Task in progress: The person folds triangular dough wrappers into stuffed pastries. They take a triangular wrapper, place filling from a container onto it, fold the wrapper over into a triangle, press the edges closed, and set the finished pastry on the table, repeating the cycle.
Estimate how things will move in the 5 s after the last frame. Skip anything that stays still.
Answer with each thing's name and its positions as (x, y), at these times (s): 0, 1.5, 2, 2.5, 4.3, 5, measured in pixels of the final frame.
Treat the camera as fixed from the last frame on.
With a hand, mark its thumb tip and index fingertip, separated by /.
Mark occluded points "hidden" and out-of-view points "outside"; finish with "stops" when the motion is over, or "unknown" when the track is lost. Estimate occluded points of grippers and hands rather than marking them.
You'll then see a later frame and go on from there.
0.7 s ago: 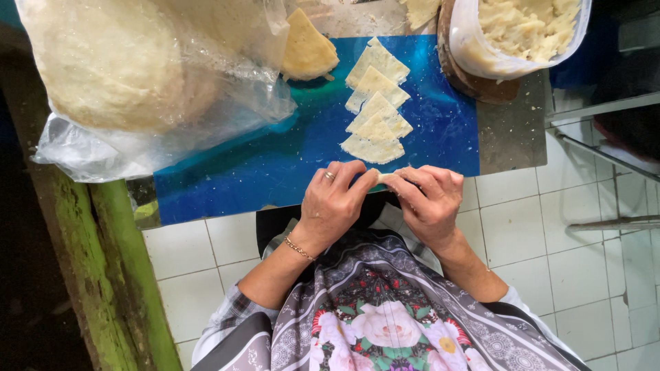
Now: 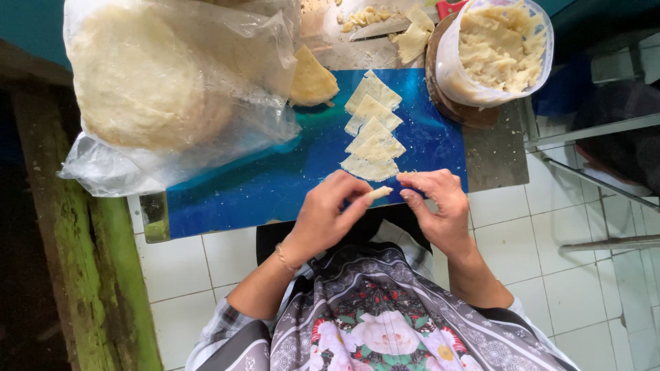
right hand: (400, 193)/(401, 180) outside unknown

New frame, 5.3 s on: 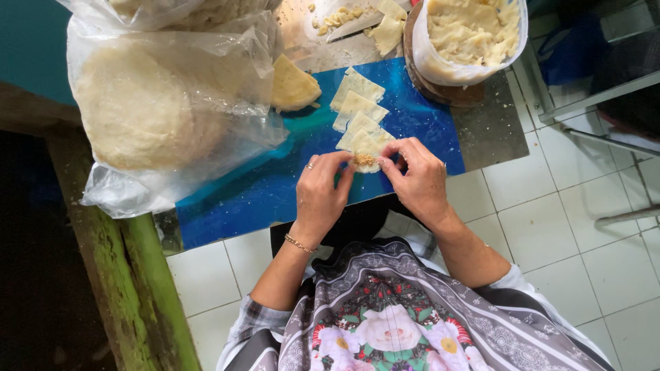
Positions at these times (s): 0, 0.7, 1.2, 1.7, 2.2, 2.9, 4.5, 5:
triangular dough wrapper: (365, 161) (366, 171) (367, 176) (369, 178) (369, 177) (371, 177) (373, 167) hidden
left hand: (352, 167)/(350, 158) (354, 185)/(361, 180) (359, 184)/(356, 182) (366, 188)/(362, 186) (368, 187)/(362, 185) (366, 186)/(362, 186) (369, 180)/(365, 171) unknown
right hand: (379, 159)/(386, 152) (375, 184)/(375, 179) (371, 196)/(371, 183) (437, 103)/(444, 82) (463, 79)/(465, 67) (391, 177)/(377, 164) (397, 143)/(394, 130) (454, 75)/(471, 61)

